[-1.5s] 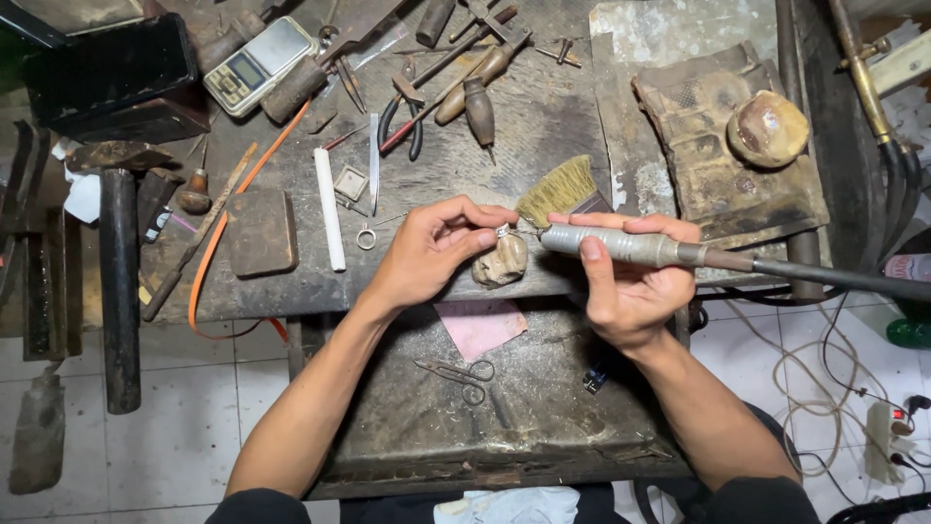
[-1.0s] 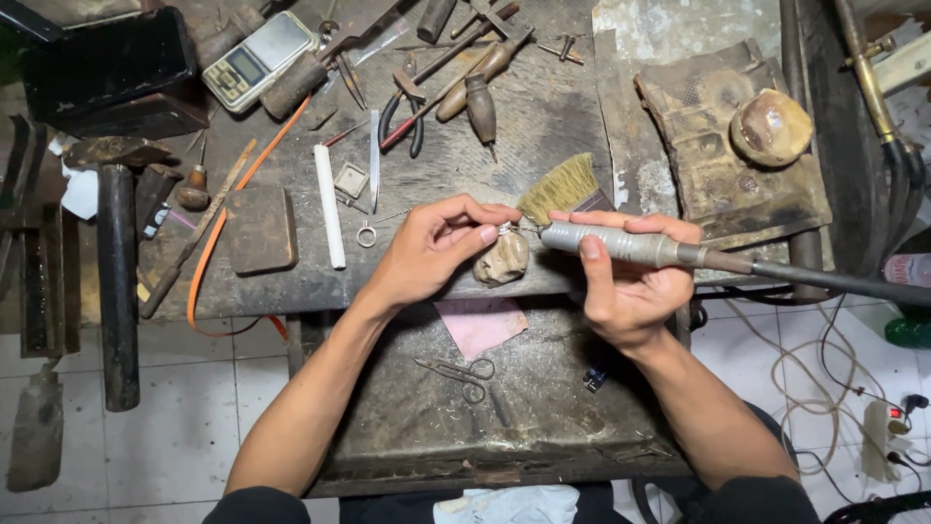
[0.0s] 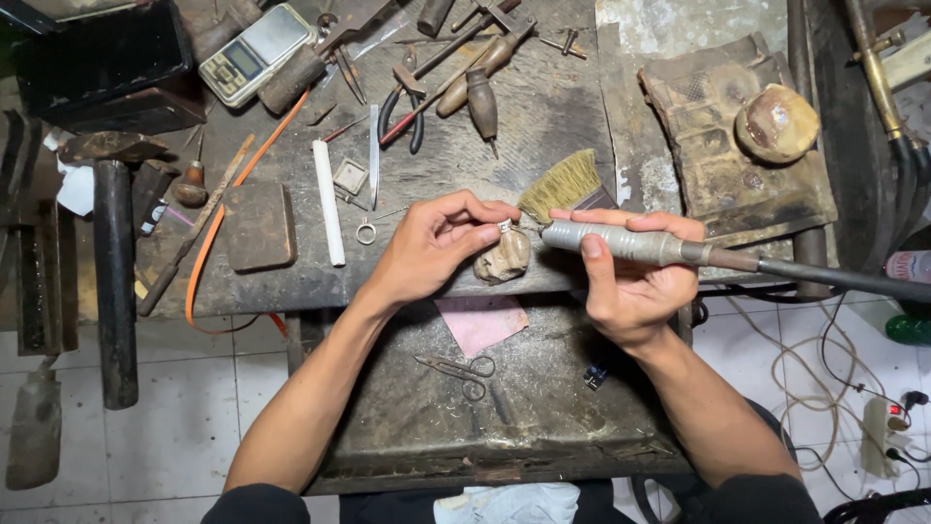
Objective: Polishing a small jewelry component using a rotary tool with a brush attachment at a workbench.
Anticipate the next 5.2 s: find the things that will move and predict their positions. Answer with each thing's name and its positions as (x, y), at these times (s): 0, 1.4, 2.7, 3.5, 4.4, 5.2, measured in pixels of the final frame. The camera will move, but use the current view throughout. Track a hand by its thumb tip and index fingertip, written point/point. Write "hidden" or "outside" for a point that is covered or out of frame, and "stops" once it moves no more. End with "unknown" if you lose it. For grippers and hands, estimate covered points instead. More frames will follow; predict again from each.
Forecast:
silver rotary tool handpiece: (623, 243) (620, 242) (620, 228) (617, 224) stops
right hand: (579, 232)/(625, 224) (576, 232)/(624, 228) (563, 226)/(605, 211) (555, 222)/(593, 207) (553, 227)/(587, 211) (549, 224)/(582, 211)

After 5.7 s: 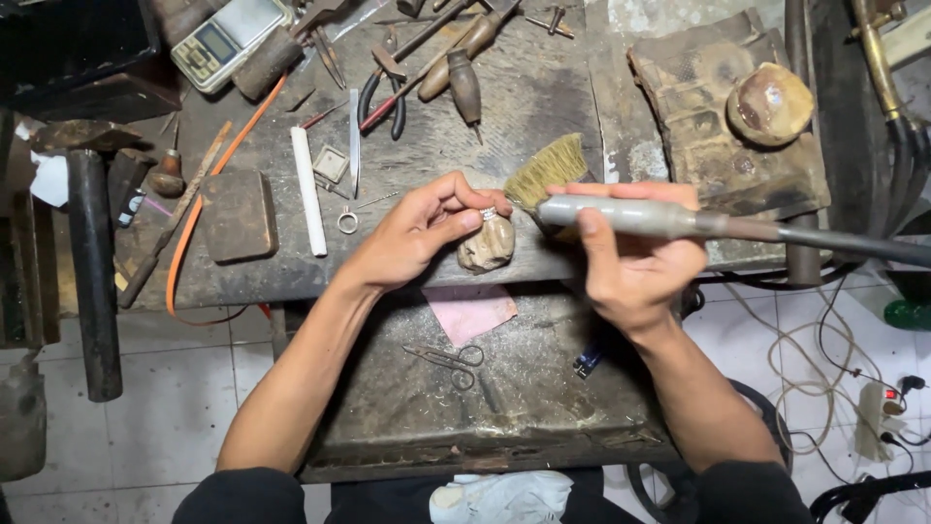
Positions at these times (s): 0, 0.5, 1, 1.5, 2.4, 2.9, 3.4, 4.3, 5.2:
silver rotary tool handpiece: (623, 217) (626, 216) (634, 216) (632, 219) (595, 263) (597, 251) (618, 230) (623, 211) (610, 214)
silver ring: (487, 214) (488, 212) (466, 208) (437, 213) (437, 213) (437, 213) (437, 213) (485, 211) (491, 211)
white wax stick: (308, 191) (308, 191) (308, 191) (308, 191) (452, 277) (401, 246) (283, 218) stops
left hand: (479, 217)/(488, 208) (479, 218)/(491, 206) (471, 220)/(478, 196) (365, 227)/(384, 192) (446, 289)/(445, 231) (401, 261)/(388, 205) (422, 240)/(430, 208) (483, 226)/(492, 197) (486, 219)/(495, 203)
right hand: (573, 204)/(606, 191) (590, 205)/(636, 197) (601, 204)/(648, 199) (603, 205)/(649, 199) (567, 274)/(601, 243) (570, 256)/(608, 230) (601, 230)/(639, 212) (596, 201)/(637, 191) (572, 203)/(618, 199)

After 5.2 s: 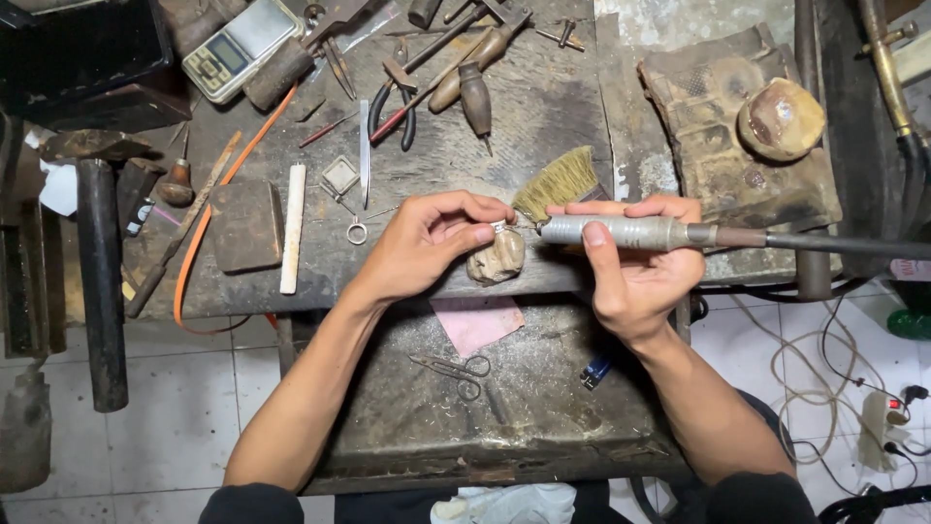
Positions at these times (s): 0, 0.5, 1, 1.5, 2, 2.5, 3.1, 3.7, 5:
silver rotary tool handpiece: (620, 231) (610, 237) (604, 236) (607, 232) (619, 235) (607, 236) (601, 236) (602, 235) (643, 249)
left hand: (494, 233)/(502, 217) (494, 231)/(494, 230) (494, 233)/(493, 233) (494, 231)/(491, 233) (492, 228)/(495, 224) (493, 230)/(497, 224) (493, 231)/(492, 231) (494, 230)/(495, 227) (480, 213)/(492, 190)
right hand: (582, 220)/(628, 216) (561, 230)/(603, 216) (545, 230)/(580, 215) (548, 228)/(579, 213) (568, 224)/(603, 215) (556, 227)/(590, 217) (535, 228)/(568, 215) (545, 225)/(573, 213) (650, 241)/(661, 230)

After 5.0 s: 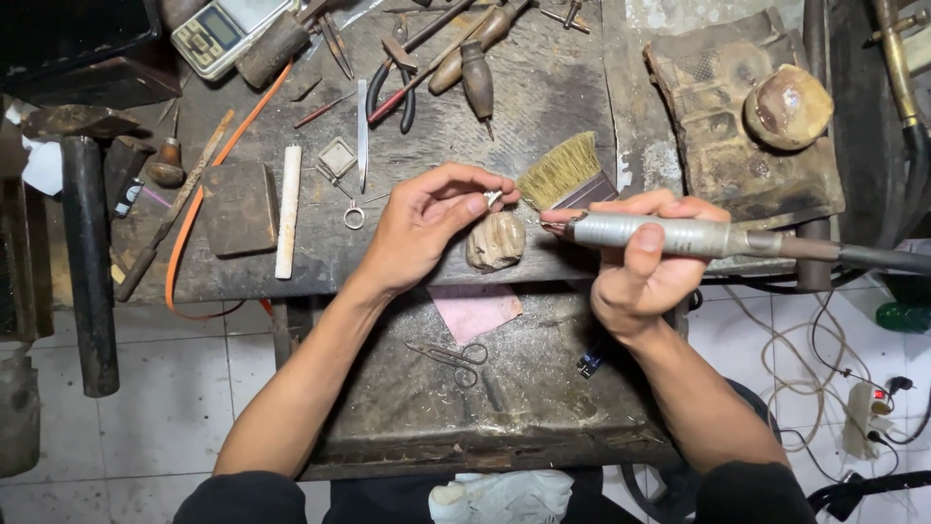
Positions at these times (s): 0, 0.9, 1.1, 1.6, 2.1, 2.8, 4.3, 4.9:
silver rotary tool handpiece: (652, 236) (677, 244) (673, 241) (676, 243) (681, 249) (678, 242) (659, 244) (614, 274)
silver ring: (492, 196) (481, 198) (486, 200) (481, 220) (438, 255) stops
white wax stick: (288, 213) (288, 213) (288, 213) (288, 213) (288, 213) (288, 213) (307, 172) (467, 264)
left hand: (485, 197)/(498, 174) (469, 179)/(489, 180) (478, 188)/(495, 179) (486, 244)/(475, 178) (434, 274)/(455, 235) (490, 348)/(479, 344) (316, 192)/(285, 150) (459, 253)/(458, 220)
right hand: (660, 227)/(671, 216) (674, 226)/(687, 211) (674, 229)/(689, 213) (686, 232)/(704, 213) (692, 235)/(712, 213) (675, 229)/(695, 220) (663, 234)/(672, 217) (668, 250)/(678, 231)

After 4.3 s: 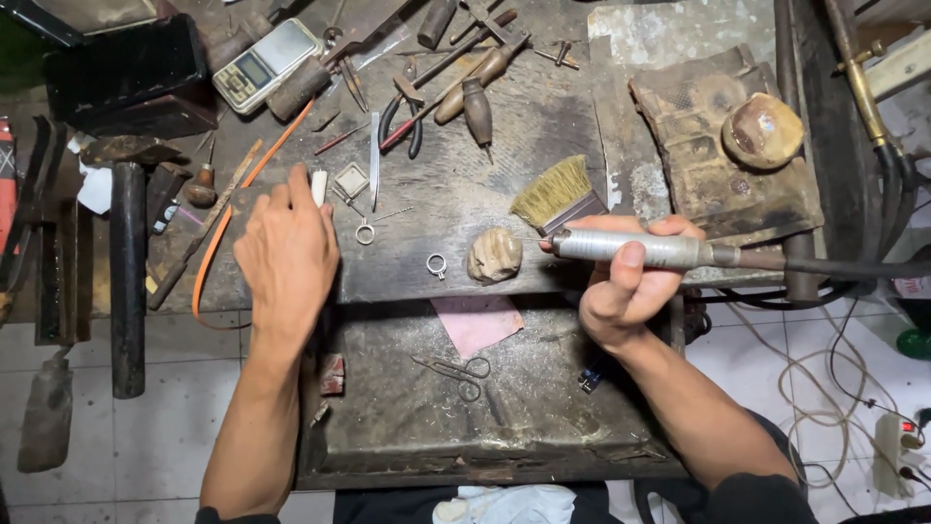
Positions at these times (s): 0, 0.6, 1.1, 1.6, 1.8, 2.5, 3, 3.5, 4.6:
silver rotary tool handpiece: (631, 249) (592, 278) (578, 275) (587, 273) (599, 264) (645, 236) (652, 234) (656, 231) (647, 230)
white wax stick: (317, 189) (457, 269) (451, 270) (443, 269) (332, 192) (321, 205) stops
wide paintbrush with yellow handle: (561, 201) (561, 201) (561, 201) (561, 201) (561, 201) (561, 201) (561, 201) (577, 168) (576, 168)
left hand: (325, 207)/(298, 170) (450, 258)/(450, 230) (444, 255)/(447, 227) (432, 249)/(435, 218) (342, 192)/(326, 171) (452, 268)/(495, 220) (515, 312)/(543, 285) (579, 322)/(570, 252) (523, 347)/(561, 303)
right hand: (632, 239)/(644, 225) (638, 253)/(651, 238) (626, 249)/(640, 234) (632, 250)/(647, 236) (642, 249)/(656, 234) (651, 227)/(666, 214) (659, 224)/(680, 212) (654, 227)/(627, 216) (646, 222)/(640, 208)

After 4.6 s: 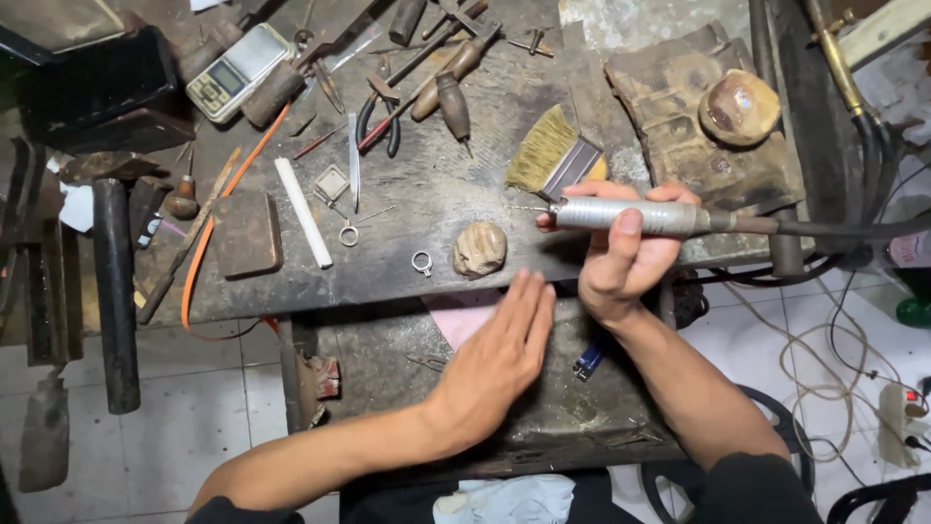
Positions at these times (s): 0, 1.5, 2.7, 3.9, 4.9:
silver rotary tool handpiece: (628, 217) (621, 213) (603, 222) (582, 249) (604, 225)
silver ring: (422, 262) (422, 262) (422, 262) (422, 262) (456, 209)
white wax stick: (303, 213) (303, 213) (347, 222) (274, 202) (294, 199)
left hand: (516, 341)/(550, 295) (435, 182)/(440, 167) (357, 272)/(357, 236) (292, 235)/(261, 209) (440, 200)/(457, 190)
right hand: (626, 209)/(621, 195) (625, 208)/(643, 195) (617, 215)/(635, 201) (609, 238)/(626, 222) (612, 222)/(629, 209)

